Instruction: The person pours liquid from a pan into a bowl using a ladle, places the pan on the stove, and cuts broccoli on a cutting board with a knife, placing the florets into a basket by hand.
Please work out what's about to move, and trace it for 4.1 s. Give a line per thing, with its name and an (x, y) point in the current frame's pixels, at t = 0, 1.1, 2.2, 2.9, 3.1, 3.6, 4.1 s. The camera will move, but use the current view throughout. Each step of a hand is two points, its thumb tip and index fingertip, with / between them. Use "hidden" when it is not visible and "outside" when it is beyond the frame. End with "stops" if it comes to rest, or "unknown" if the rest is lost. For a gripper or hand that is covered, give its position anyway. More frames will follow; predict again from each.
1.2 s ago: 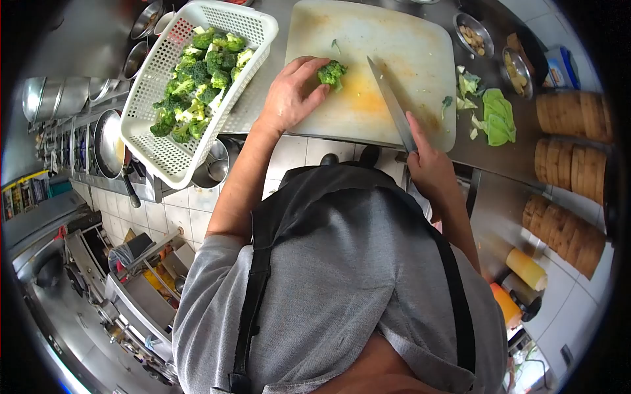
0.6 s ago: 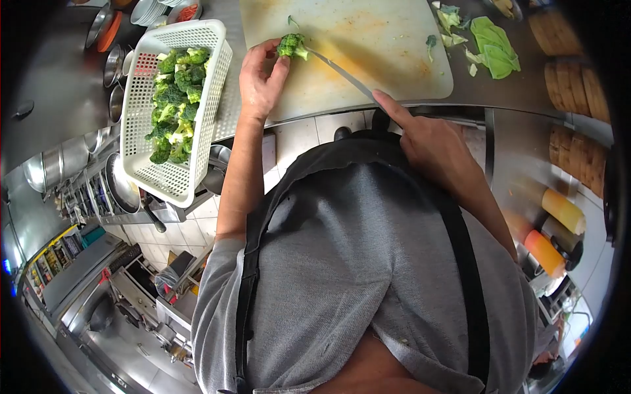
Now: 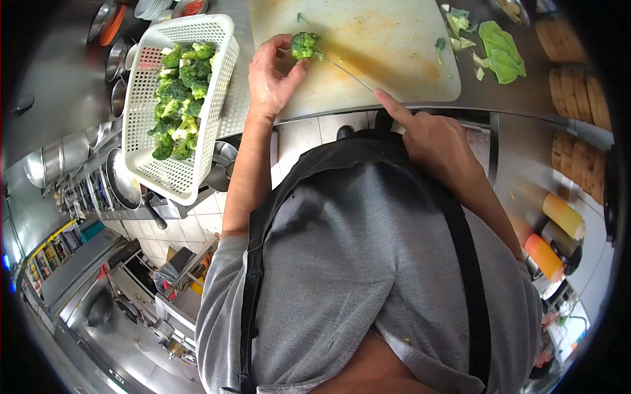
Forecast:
kitchen knife: (359, 81) (391, 70) stops
broccoli floret: hidden hidden (136, 70) (130, 84) hidden hidden hidden
left hand: (306, 63)/(291, 39) (159, 81)/(158, 85) (118, 78)/(129, 69) (124, 90)/(126, 84) (136, 89)/(139, 90) (149, 124)/(150, 130) (190, 77)/(181, 78)
right hand: (412, 132)/(384, 92) (438, 117)/(413, 72) stops

